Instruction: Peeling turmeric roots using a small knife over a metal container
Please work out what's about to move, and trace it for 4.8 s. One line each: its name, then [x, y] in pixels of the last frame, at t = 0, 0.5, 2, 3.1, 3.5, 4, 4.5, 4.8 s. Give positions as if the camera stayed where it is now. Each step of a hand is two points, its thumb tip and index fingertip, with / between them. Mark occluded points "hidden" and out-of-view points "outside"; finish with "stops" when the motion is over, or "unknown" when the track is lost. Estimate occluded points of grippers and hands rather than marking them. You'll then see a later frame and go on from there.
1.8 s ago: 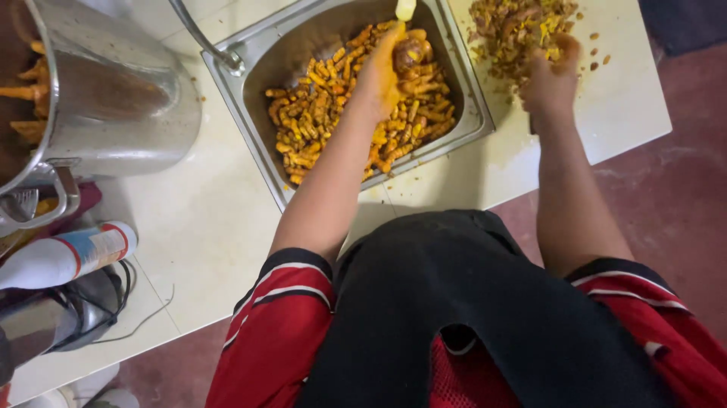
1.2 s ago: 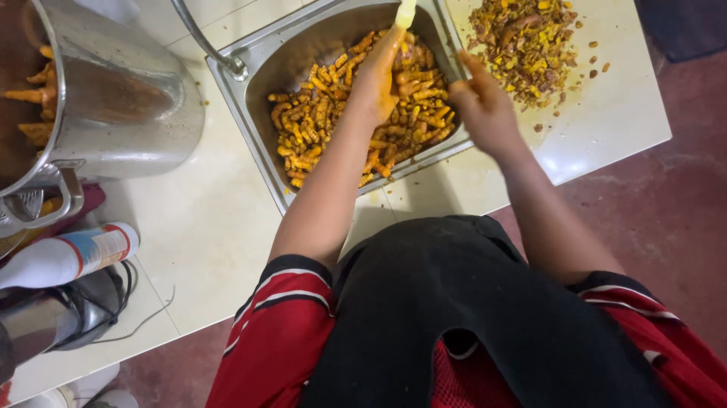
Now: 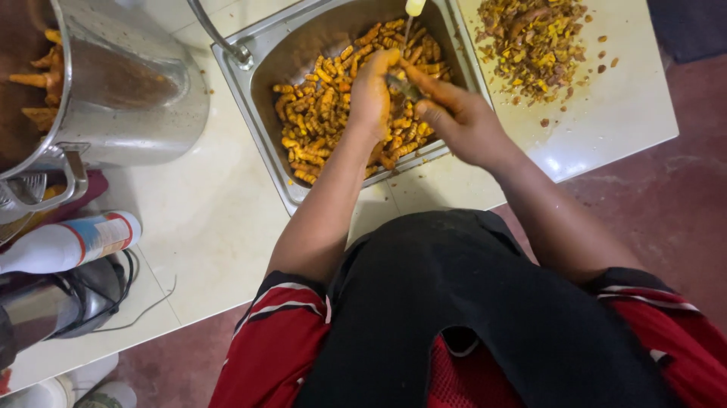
small knife: [418, 99] [424, 83] [425, 80] [409, 105] [414, 105] [417, 103] [478, 61] [537, 66]
knobby turmeric root: [399, 77] [410, 87] [412, 84] [402, 81] [402, 87] [404, 87] [430, 70] [421, 49]
left hand: [392, 53]/[397, 68] [400, 64]/[411, 70] [403, 56]/[417, 73] [398, 61]/[395, 80] [400, 68]/[397, 88] [402, 71]/[400, 88] [419, 49]/[432, 56] [417, 27]/[419, 38]
right hand: [419, 106]/[412, 67] [433, 90]/[421, 71] [427, 86]/[424, 74] [408, 114]/[411, 68] [416, 113]/[412, 74] [418, 112]/[413, 77] [478, 65]/[477, 39] [530, 75]/[548, 34]

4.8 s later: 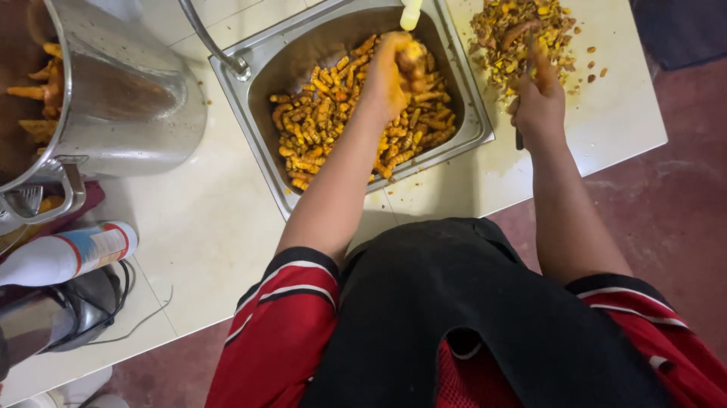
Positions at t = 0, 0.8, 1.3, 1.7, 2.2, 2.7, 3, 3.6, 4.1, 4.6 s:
small knife: [526, 75] [422, 82] [419, 90] [415, 100] [416, 97] [460, 83] [473, 82] [413, 95] [484, 73] [414, 101]
knobby turmeric root: [413, 59] [410, 59] [396, 81] [400, 75] [401, 80] [407, 82] [401, 74] [402, 79] [391, 73] [399, 74]
left hand: [409, 38]/[411, 49] [396, 43]/[415, 47] [384, 61]/[405, 75] [385, 56]/[403, 64] [387, 65]/[403, 69] [394, 57]/[402, 57] [387, 53]/[401, 66] [387, 69]/[400, 71] [384, 47]/[397, 60] [388, 53]/[403, 63]
right hand: [520, 84]/[537, 44] [425, 90]/[428, 50] [421, 98]/[414, 68] [415, 108]/[415, 71] [418, 104]/[415, 82] [463, 87]/[471, 68] [471, 87]/[473, 57] [414, 103]/[414, 81] [478, 80]/[493, 46] [414, 110]/[413, 73]

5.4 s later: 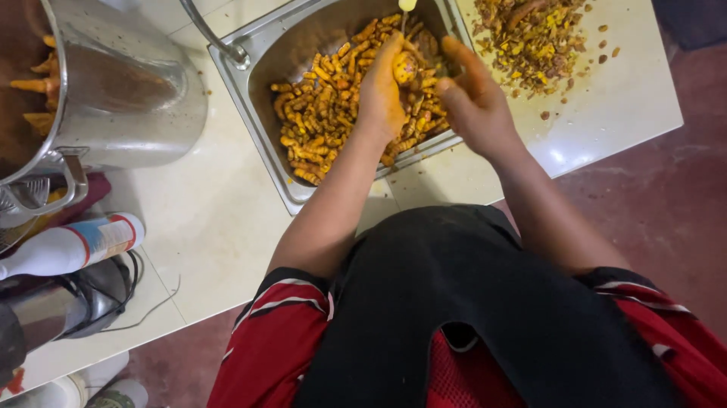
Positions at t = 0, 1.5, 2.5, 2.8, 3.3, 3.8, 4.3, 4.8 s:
small knife: [440, 78] [416, 101] [464, 73] [415, 96] [419, 82] [472, 73] [414, 94] [414, 84]
knobby turmeric root: [404, 69] [402, 85] [394, 72] [400, 72] [407, 87] [395, 71] [399, 73] [408, 77]
left hand: [397, 39]/[409, 51] [402, 63]/[394, 79] [379, 45]/[398, 56] [388, 61]/[398, 58] [398, 66]/[410, 66] [384, 39]/[401, 57] [396, 55]/[403, 62] [395, 66]/[409, 68]
right hand: [444, 86]/[444, 44] [418, 110]/[412, 73] [469, 80]/[487, 32] [413, 103]/[414, 66] [423, 87]/[421, 77] [473, 77]/[479, 37] [415, 102]/[414, 73] [414, 91]/[417, 82]

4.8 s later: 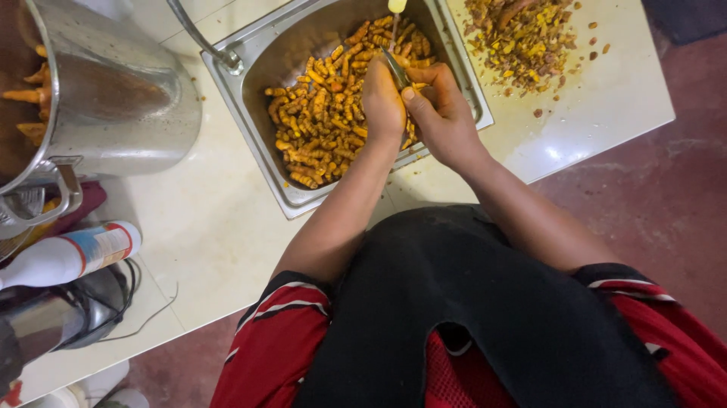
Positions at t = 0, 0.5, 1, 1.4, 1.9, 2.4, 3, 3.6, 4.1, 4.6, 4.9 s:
small knife: [406, 85] [486, 76] [408, 96] [402, 98] [411, 79] [520, 61] [420, 80] [452, 61] [468, 70] [413, 83] [415, 81]
knobby turmeric root: [400, 78] [384, 76] [394, 69] [391, 74] [405, 85] [395, 45] [403, 60] [411, 48] [402, 44] [407, 62] [403, 68]
left hand: [387, 67]/[402, 69] [380, 55]/[390, 62] [384, 46]/[398, 53] [385, 59]/[398, 64] [392, 64]/[410, 65] [389, 20]/[403, 28] [405, 38]/[412, 49] [402, 25]/[426, 31] [392, 14]/[419, 31] [406, 33]/[414, 41] [400, 42]/[405, 63]
right hand: [406, 92]/[409, 83] [483, 57]/[491, 52] [408, 105]/[407, 66] [403, 105]/[404, 80] [413, 87]/[418, 80] [519, 60]/[524, 36] [421, 87]/[418, 57] [455, 69]/[460, 47] [472, 76]/[478, 39] [411, 92]/[421, 33] [412, 94]/[415, 44]

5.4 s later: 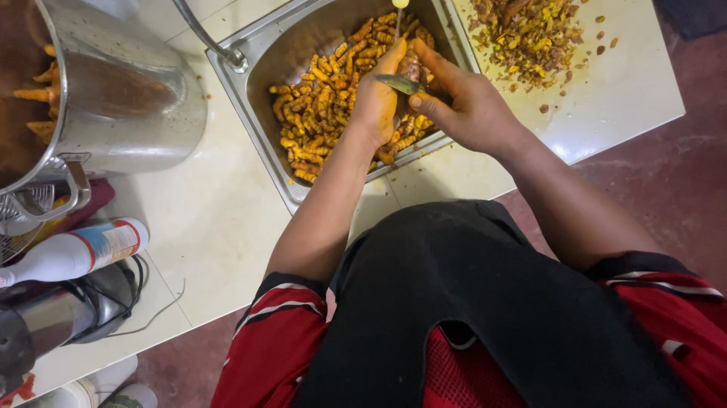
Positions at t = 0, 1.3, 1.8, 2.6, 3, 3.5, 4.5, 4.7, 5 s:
small knife: [417, 91] [429, 86] [525, 53] [418, 94] [425, 85] [418, 96] stops
knobby turmeric root: [409, 71] [412, 84] [399, 73] [407, 73] [404, 87] [415, 72] [411, 75] stops
left hand: [402, 41]/[418, 51] [402, 63]/[419, 77] [389, 43]/[408, 58] [399, 42]/[430, 51] [398, 54]/[423, 58] [404, 42]/[433, 41] [403, 51]/[429, 51] [400, 49]/[429, 56] [400, 55]/[424, 56]
right hand: [415, 102]/[417, 44] [433, 97]/[424, 65] [519, 55]/[538, 22] [416, 104]/[417, 50] [427, 98]/[420, 61] [418, 103]/[427, 45] [425, 107]/[426, 62] [422, 106]/[422, 60] [421, 104]/[420, 65]

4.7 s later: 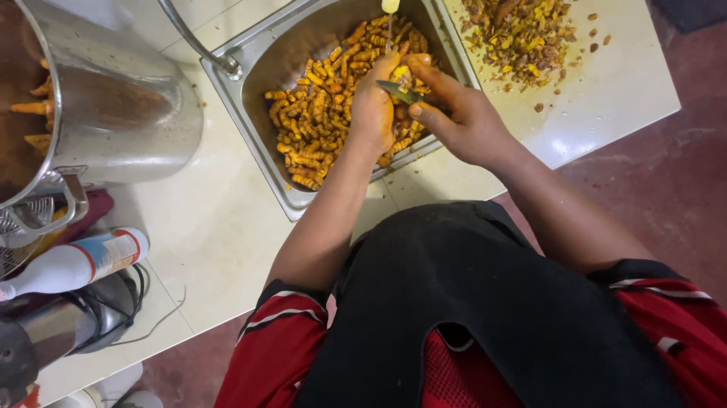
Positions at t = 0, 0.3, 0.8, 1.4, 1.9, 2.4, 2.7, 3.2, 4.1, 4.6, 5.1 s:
small knife: [413, 100] [412, 97] [414, 92] [420, 67] [504, 65] [408, 86] [400, 90] [398, 95] [425, 68] [526, 58] [420, 83]
knobby turmeric root: [401, 78] [400, 81] [403, 77] [411, 88] [393, 36] [396, 56] [391, 63] [392, 68] [416, 84] [398, 37] [403, 47]
left hand: [392, 51]/[421, 58] [392, 57]/[417, 58] [392, 53]/[415, 50] [409, 60]/[431, 55] [377, 2]/[403, 16] [389, 27]/[408, 29] [383, 38]/[384, 48] [380, 53]/[387, 61] [405, 59]/[409, 69] [393, 24]/[406, 19] [395, 23]/[415, 22]
right hand: [416, 109]/[414, 62] [414, 106]/[412, 67] [416, 100]/[411, 67] [430, 75]/[424, 66] [500, 70]/[519, 35] [412, 95]/[419, 47] [401, 99]/[404, 54] [401, 108]/[408, 66] [426, 73]/[424, 70] [523, 59]/[549, 29] [425, 91]/[422, 59]

